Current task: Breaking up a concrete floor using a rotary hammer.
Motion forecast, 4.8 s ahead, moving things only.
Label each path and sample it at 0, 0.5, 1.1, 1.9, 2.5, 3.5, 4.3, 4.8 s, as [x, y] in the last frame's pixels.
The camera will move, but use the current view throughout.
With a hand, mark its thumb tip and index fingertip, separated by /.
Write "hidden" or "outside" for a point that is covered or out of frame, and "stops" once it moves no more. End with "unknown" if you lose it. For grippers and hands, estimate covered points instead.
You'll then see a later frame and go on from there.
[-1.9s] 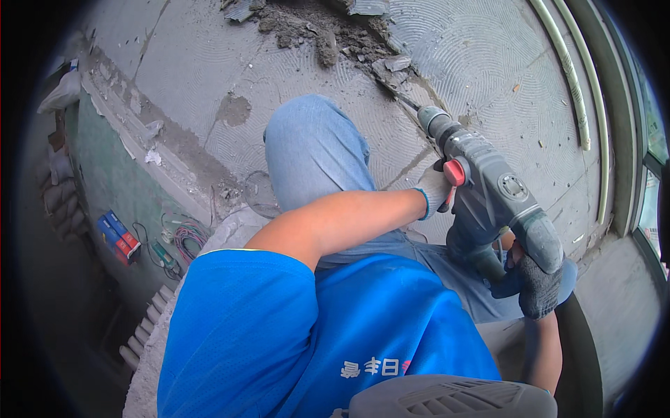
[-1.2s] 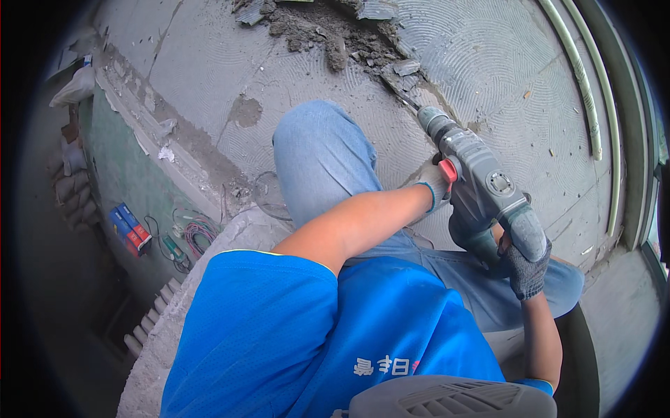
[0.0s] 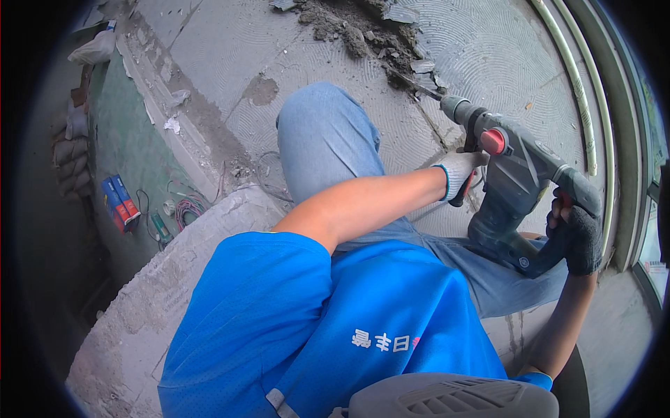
grey-green rotary hammer: [518, 178] [508, 132] [497, 114] [443, 101] [543, 183] [500, 169] [489, 186] [472, 183]
left hand: [483, 156]/[480, 164] [481, 128]/[479, 132] [458, 112]/[462, 105] [414, 78]/[423, 78] [522, 171]/[532, 167] [518, 164]/[521, 164] [497, 166]/[505, 166] [474, 154]/[482, 153]
right hand: [564, 209]/[557, 190] [560, 151]/[553, 142] [537, 130]/[533, 124] [471, 130]/[471, 132] [582, 271]/[596, 236] [528, 237]/[527, 205] [502, 248]/[507, 226] [486, 238]/[487, 226]

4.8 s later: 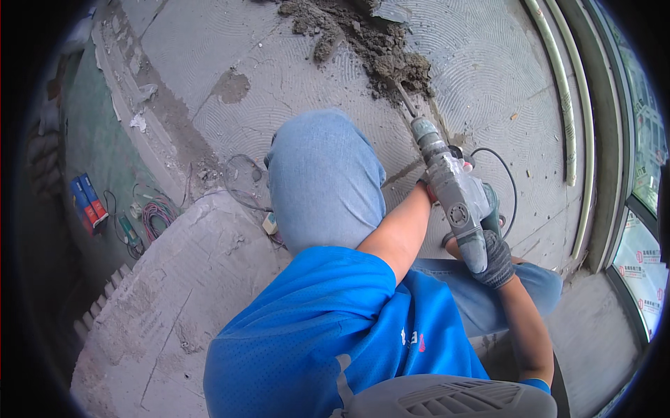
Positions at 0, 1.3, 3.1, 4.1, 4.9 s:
grey-green rotary hammer: [457, 196] [484, 194] [489, 177] [532, 221] [524, 258]
left hand: [461, 167]/[469, 165] [478, 155]/[482, 160] [492, 135]/[494, 146] [504, 187]/[497, 188] [501, 223]/[496, 229]
right hand: [468, 255]/[470, 242] [506, 257]/[507, 233] [500, 240]/[506, 210] [557, 295]/[559, 256] [562, 294]/[558, 279]

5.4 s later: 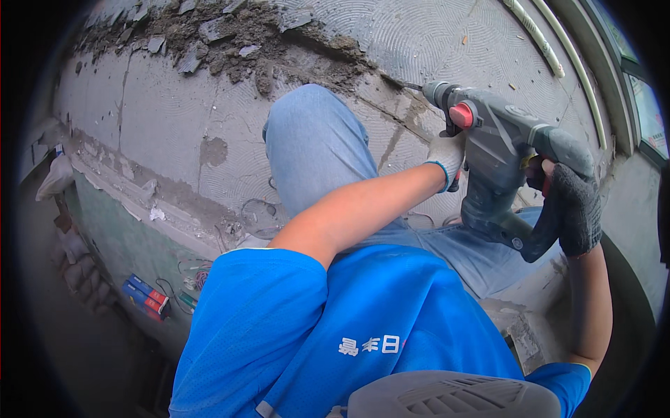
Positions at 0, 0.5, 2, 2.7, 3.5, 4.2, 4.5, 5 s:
grey-green rotary hammer: [499, 155] [500, 171] [466, 161] [465, 176] [477, 166] [481, 169] [476, 169] [469, 173]
left hand: [466, 127]/[469, 144] [465, 143]/[464, 149] [420, 135]/[423, 137] [429, 150]/[426, 153] [445, 149]/[435, 147] [446, 148]/[441, 146] [442, 145]/[436, 143] [437, 148]/[432, 143]
right hand: [550, 161]/[541, 145] [545, 204]/[537, 190] [516, 184]/[511, 155] [513, 206]/[505, 181] [527, 200]/[512, 174] [521, 206]/[510, 177] [520, 208]/[510, 178] [513, 218]/[503, 183]

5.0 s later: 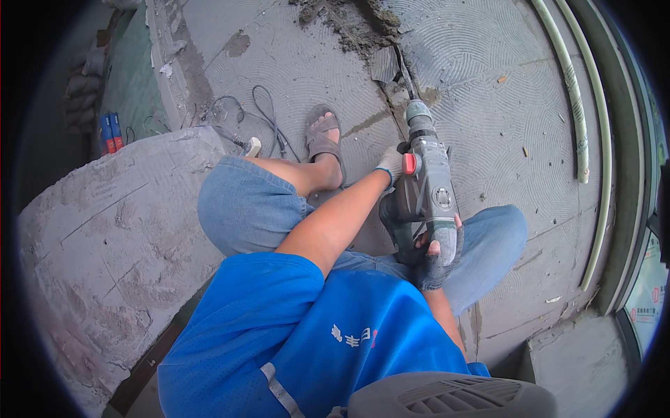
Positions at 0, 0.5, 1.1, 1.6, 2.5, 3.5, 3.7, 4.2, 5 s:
grey-green rotary hammer: [426, 188] [424, 184] [444, 167] [421, 118] [453, 232] [432, 206] [433, 199] [435, 192] [436, 177]
left hand: [415, 155]/[415, 150] [408, 149]/[412, 147] [424, 137]/[425, 136] [402, 92]/[397, 94] [431, 201]/[433, 200] [410, 172]/[417, 175] [411, 169]/[417, 170] [411, 162]/[416, 165] [409, 153]/[413, 149]
right hand: [438, 245]/[454, 214] [438, 242]/[452, 212] [476, 215]/[481, 190] [469, 145]/[454, 143] [472, 295]/[503, 257] [438, 267]/[470, 234] [442, 262]/[474, 229] [443, 251]/[473, 218] [444, 234]/[471, 200]

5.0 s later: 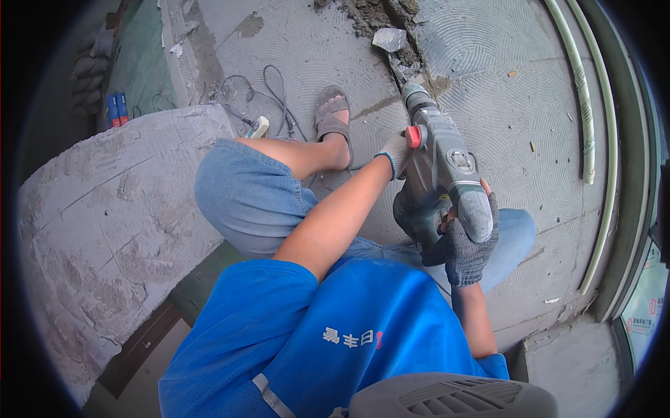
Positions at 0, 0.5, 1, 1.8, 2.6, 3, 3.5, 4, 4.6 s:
grey-green rotary hammer: [442, 162] [434, 148] [435, 127] [455, 146] [485, 204] [481, 199] [471, 195] [465, 185] [471, 178]
left hand: [415, 138]/[419, 135] [411, 127]/[420, 124] [410, 100]/[417, 102] [425, 112]/[426, 116] [464, 170]/[468, 174] [458, 165]/[459, 170] [449, 161]/[449, 166] [444, 153]/[445, 157] [452, 143]/[444, 151]
right hand: [450, 216]/[478, 183] [445, 198]/[476, 162] [445, 167]/[468, 131] [476, 198]/[509, 160] [500, 264]/[535, 228] [495, 255]/[526, 225] [481, 248]/[515, 219] [476, 237]/[509, 208] [509, 236]/[527, 202]

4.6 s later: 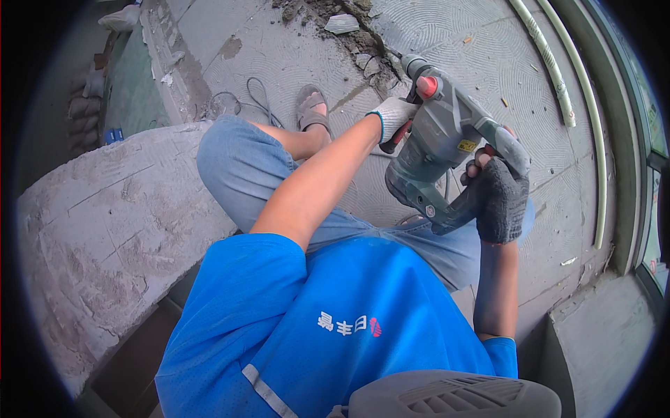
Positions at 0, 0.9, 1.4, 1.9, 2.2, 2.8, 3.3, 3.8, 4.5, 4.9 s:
grey-green rotary hammer: [445, 131] [449, 174] [438, 158] [402, 126] [388, 89] [459, 183] [423, 131] [382, 73] [425, 146] [493, 195]
left hand: [425, 111]/[421, 120] [418, 153]/[408, 151] [401, 131]/[390, 134] [371, 100]/[363, 99] [360, 74]/[350, 67] [418, 158]/[410, 151] [383, 110]/[379, 111] [347, 68]/[344, 69] [381, 124]/[375, 119] [452, 175]/[450, 170]
right hand: [488, 160]/[499, 131] [528, 194]/[521, 193] [499, 176]/[494, 174] [452, 139]/[449, 137] [438, 107]/[436, 105] [522, 218]/[513, 205] [473, 146]/[468, 144] [427, 78]/[426, 80] [482, 175]/[467, 162] [551, 250]/[540, 216]

